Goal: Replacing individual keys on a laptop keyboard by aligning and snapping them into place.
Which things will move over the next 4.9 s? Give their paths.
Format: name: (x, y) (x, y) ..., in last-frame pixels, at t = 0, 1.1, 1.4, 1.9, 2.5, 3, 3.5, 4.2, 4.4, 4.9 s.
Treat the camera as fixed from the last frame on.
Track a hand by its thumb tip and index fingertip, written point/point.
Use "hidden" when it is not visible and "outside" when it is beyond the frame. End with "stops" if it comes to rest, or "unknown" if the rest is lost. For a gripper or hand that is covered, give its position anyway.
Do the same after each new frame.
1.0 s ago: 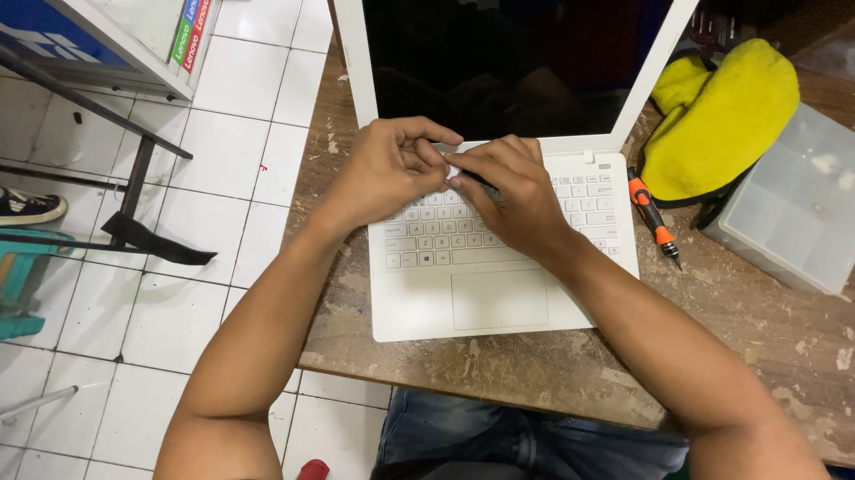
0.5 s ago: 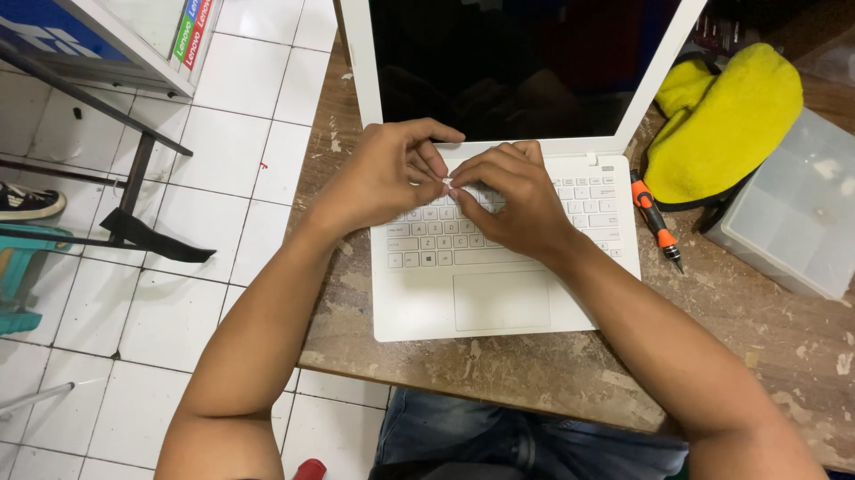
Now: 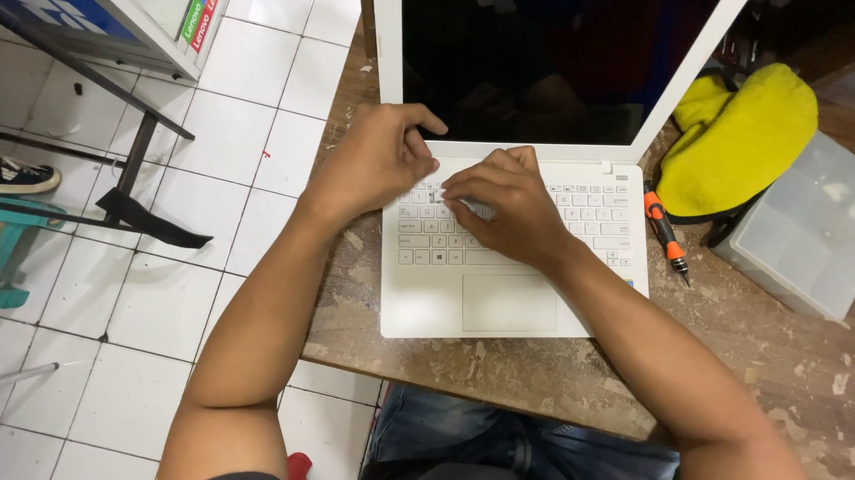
small white keycap: (444, 195) (424, 196) (422, 198) (431, 198) (437, 194) (438, 195) (420, 194) (391, 191) (382, 191) (389, 194)
flat black pry tool: hidden (489, 171) (489, 171) (489, 171) (489, 171) (489, 171) (489, 171) (479, 170) (462, 175) (418, 193)
left hand: (429, 169)/(445, 133) (403, 190)/(405, 181) (402, 202)/(404, 179) (411, 205)/(408, 179) (419, 208)/(409, 198) (413, 205)/(409, 200) (408, 208)/(411, 207) (369, 196)/(392, 187) (367, 187)/(383, 177) (388, 199)/(390, 183)
right hand: (452, 200)/(447, 198) (464, 219)/(437, 210) (472, 223)/(440, 210) (471, 224)/(441, 211) (476, 217)/(449, 201) (473, 218)/(449, 200) (476, 215)/(458, 197) (493, 184)/(484, 169) (469, 187)/(460, 170) (425, 197)/(423, 195)

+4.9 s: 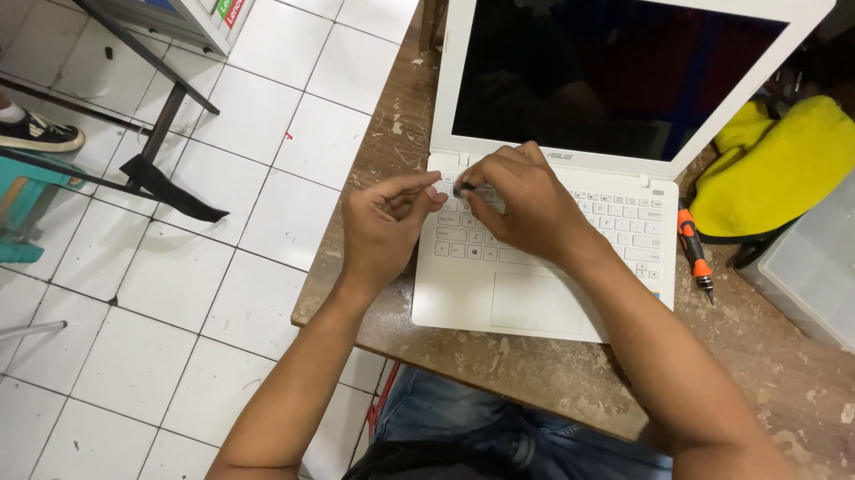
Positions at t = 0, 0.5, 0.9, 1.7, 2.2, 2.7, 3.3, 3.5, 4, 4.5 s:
small white keycap: (438, 187) (446, 187) (447, 191) (455, 203) (451, 190) (464, 192) (453, 188) stops
flat black pry tool: (464, 188) (478, 179) (461, 200) (471, 201) (519, 166) hidden hidden hidden (526, 164) (526, 164)
left hand: (437, 192)/(439, 176) (446, 201)/(446, 175) (458, 208)/(452, 178) (465, 213)/(460, 187) (442, 194)/(452, 169) (451, 196)/(470, 164) (429, 193)/(440, 187) (428, 195)/(439, 188) (432, 200)/(440, 193) (440, 200)/(440, 189)
right hand: (470, 193)/(470, 190) (478, 183)/(488, 188) (462, 202)/(468, 207) (470, 201)/(479, 204) (510, 172)/(507, 159) (469, 197)/(466, 191) (478, 195)/(471, 195) (478, 201)/(467, 200) (482, 203)/(465, 200) (485, 215)/(459, 195)

